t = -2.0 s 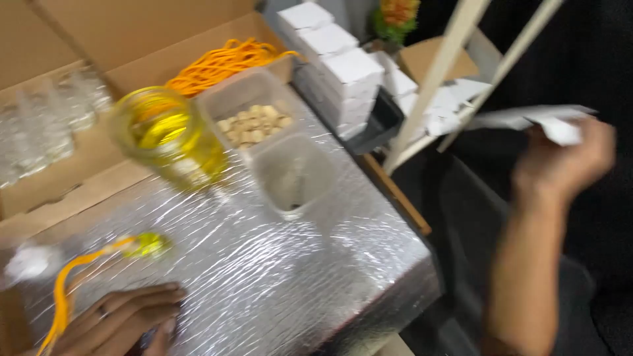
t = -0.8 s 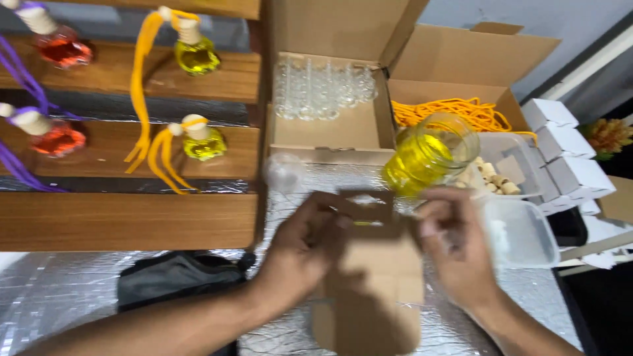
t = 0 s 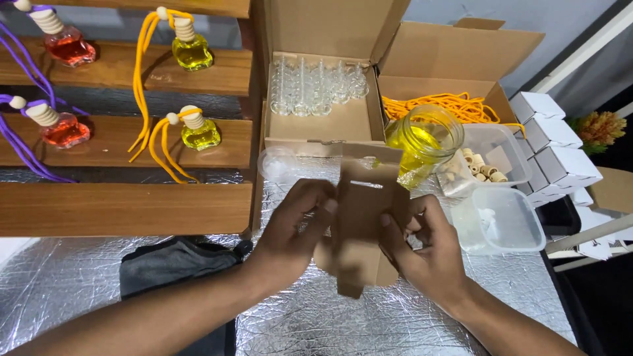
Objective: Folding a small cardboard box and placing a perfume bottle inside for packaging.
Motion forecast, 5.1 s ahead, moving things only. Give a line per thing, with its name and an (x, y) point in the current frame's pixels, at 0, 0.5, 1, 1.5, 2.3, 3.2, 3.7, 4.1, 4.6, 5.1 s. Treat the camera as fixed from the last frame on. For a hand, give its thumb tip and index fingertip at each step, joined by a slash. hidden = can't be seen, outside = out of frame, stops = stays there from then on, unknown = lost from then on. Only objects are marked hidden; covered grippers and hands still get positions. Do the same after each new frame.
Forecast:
small folding cardboard box, white outside and brown inside: (364, 222) (366, 229) (363, 231) (349, 249) (354, 268) (355, 277) (375, 287) (371, 261) (372, 232) (384, 175)
left hand: (333, 206)/(337, 214) (338, 216)/(340, 184) (342, 215)/(343, 197) (333, 205)/(316, 195) (334, 210)/(353, 203) (351, 228)/(359, 204) (356, 301)/(381, 230) (364, 290)/(370, 220) (366, 279)/(350, 206) (359, 275)/(329, 194)
right hand: (385, 222)/(402, 231) (405, 208)/(406, 182) (402, 199)/(389, 186) (390, 210)/(383, 191) (398, 200)/(371, 202) (376, 231)/(373, 223) (364, 257)/(357, 236) (370, 233)/(379, 218) (390, 240)/(389, 229) (377, 247)/(378, 212)

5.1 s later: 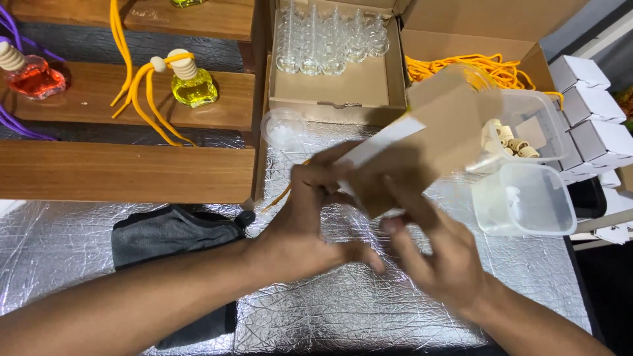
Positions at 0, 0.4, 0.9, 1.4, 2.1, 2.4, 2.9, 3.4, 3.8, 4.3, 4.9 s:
small folding cardboard box, white outside and brown inside: (410, 148) (393, 143) (374, 144) (374, 168) (384, 187) (386, 188) (390, 183) (364, 155) (338, 121) (341, 131) (372, 188)
small yellow perfume bottle with wooden cap and orange cord: (367, 176) (367, 176) (367, 176) (367, 176) (367, 176) (367, 176) (367, 176) (367, 176) (367, 176) (356, 200) (396, 282)
left hand: (376, 262)/(345, 168) (365, 218)/(353, 182) (347, 188)/(367, 138) (348, 176)/(364, 175) (323, 143)/(368, 154) (345, 173)/(361, 160) (350, 184)/(367, 145) (318, 177)/(338, 127) (340, 171)/(311, 113) (345, 172)/(317, 115) (370, 223)/(365, 164)
right hand: (394, 229)/(398, 191) (411, 198)/(413, 178) (414, 188)/(406, 147) (416, 184)/(408, 172) (454, 171)/(410, 158) (421, 189)/(411, 161) (424, 192)/(422, 157) (401, 178)/(399, 143) (376, 195)/(379, 162) (372, 216)/(369, 195) (416, 292)/(407, 262)

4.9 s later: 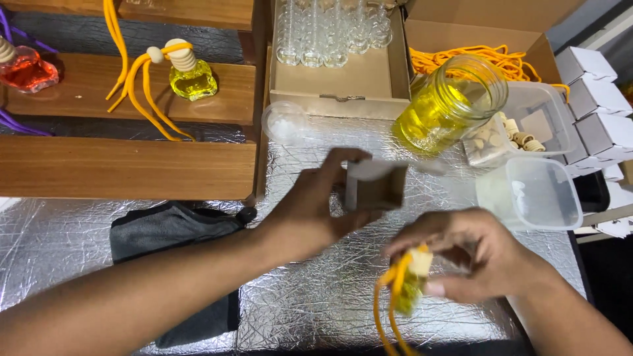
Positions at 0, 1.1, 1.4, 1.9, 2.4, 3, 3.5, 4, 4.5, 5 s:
small yellow perfume bottle with wooden cap and orange cord: (410, 283) (376, 191) (372, 190) (371, 190) (376, 190) (369, 192) (377, 187) (369, 185) stops
left hand: (374, 220)/(369, 160) (368, 213)/(361, 162) (363, 214)/(364, 166) (368, 215)/(364, 167) (335, 217)/(363, 164) (354, 217)/(347, 127) (370, 218)/(388, 191) (367, 211)/(378, 189) (365, 216)/(386, 180) (363, 203)/(381, 186)
right hand: (422, 290)/(413, 260) (392, 198)/(395, 187) (395, 191)/(404, 182) (381, 207)/(386, 194) (368, 237)/(344, 220) (383, 225)/(373, 216) (378, 224)/(376, 218) (400, 206)/(401, 196) (386, 209)/(386, 198) (384, 214)/(384, 200)

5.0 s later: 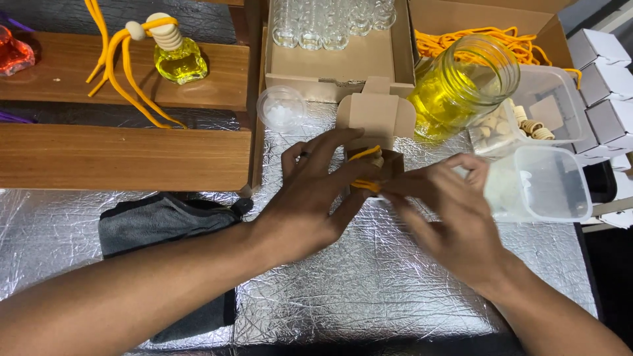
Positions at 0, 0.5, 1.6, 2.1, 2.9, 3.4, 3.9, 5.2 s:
small yellow perfume bottle with wooden cap and orange cord: (371, 170) (368, 173) (369, 169) (367, 173) (379, 180) (372, 179) (371, 178) (375, 175)
left hand: (364, 193)/(384, 174) (372, 194)/(378, 167) (364, 184)/(373, 176) (366, 194)/(362, 159) (378, 200)/(392, 175) (360, 188)/(375, 172) (362, 190)/(378, 174) (370, 194)/(372, 191)
right hand: (387, 203)/(387, 189) (406, 179)/(404, 174) (384, 198)/(392, 160) (407, 181)/(402, 170) (393, 206)/(397, 187) (371, 216)/(367, 170) (371, 218)/(376, 176) (384, 204)/(374, 186)

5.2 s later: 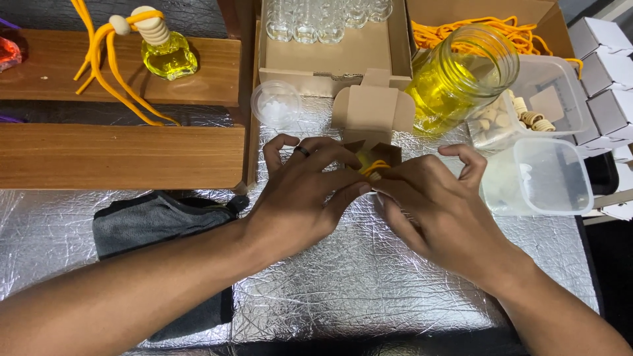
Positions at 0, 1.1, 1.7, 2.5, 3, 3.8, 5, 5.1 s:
small folding cardboard box, white outside and brown inside: (373, 156) (375, 161) (377, 164) (378, 165) (379, 166) (384, 169) (377, 170) (376, 171)
small yellow perfume bottle with wooden cap and orange cord: (371, 170) (368, 182) (367, 177) (371, 186) (371, 192) (368, 189) (372, 196) (370, 197)
left hand: (365, 189)/(368, 187) (355, 184)/(362, 168) (370, 196)/(372, 190) (359, 183)/(374, 165) (361, 189)/(372, 160) (373, 213)/(384, 175) (371, 222)/(380, 171) (371, 222)/(378, 170)
right hand: (380, 200)/(370, 181) (403, 206)/(378, 201) (395, 201)/(379, 203) (373, 218)/(376, 182) (365, 231)/(378, 190) (448, 203)/(444, 212) (439, 181)/(460, 168) (413, 195)/(441, 158)

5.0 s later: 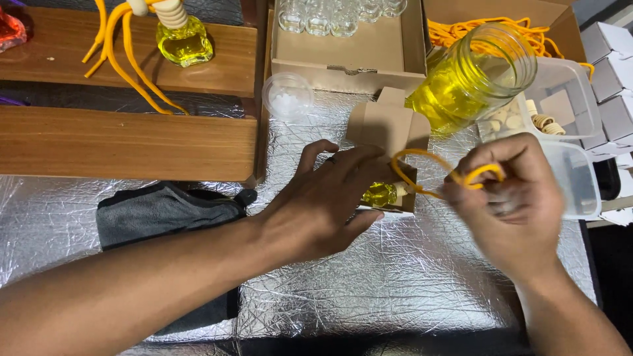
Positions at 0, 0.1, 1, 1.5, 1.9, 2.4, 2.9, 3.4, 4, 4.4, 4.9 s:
small folding cardboard box, white outside and brown inside: (388, 168) (387, 169) (387, 167) (386, 169) (385, 164) (383, 165) (389, 166) (385, 174) (375, 167) (379, 163) (382, 161)
small yellow perfume bottle with wooden cap and orange cord: (382, 194) (380, 195) (378, 193) (374, 194) (390, 200) (383, 199) (376, 198) (369, 197) (354, 188) (375, 194) (379, 189)
left hand: (379, 221)/(391, 169) (379, 220)/(389, 167) (379, 215)/(385, 162) (386, 191)/(400, 165) (388, 202)/(415, 165) (374, 201)/(389, 208) (374, 225)/(390, 203) (367, 197)/(383, 181) (351, 139)/(351, 148) (367, 161)/(368, 162) (372, 171)/(379, 175)
right hand: (451, 181)/(474, 168) (423, 195)/(454, 158) (412, 176)/(401, 182) (410, 190)/(394, 188) (424, 188)/(402, 192) (426, 191)/(394, 194) (423, 194)/(393, 199) (408, 201)/(388, 184) (384, 222)/(364, 201) (384, 220)/(370, 196) (392, 217)/(389, 198)

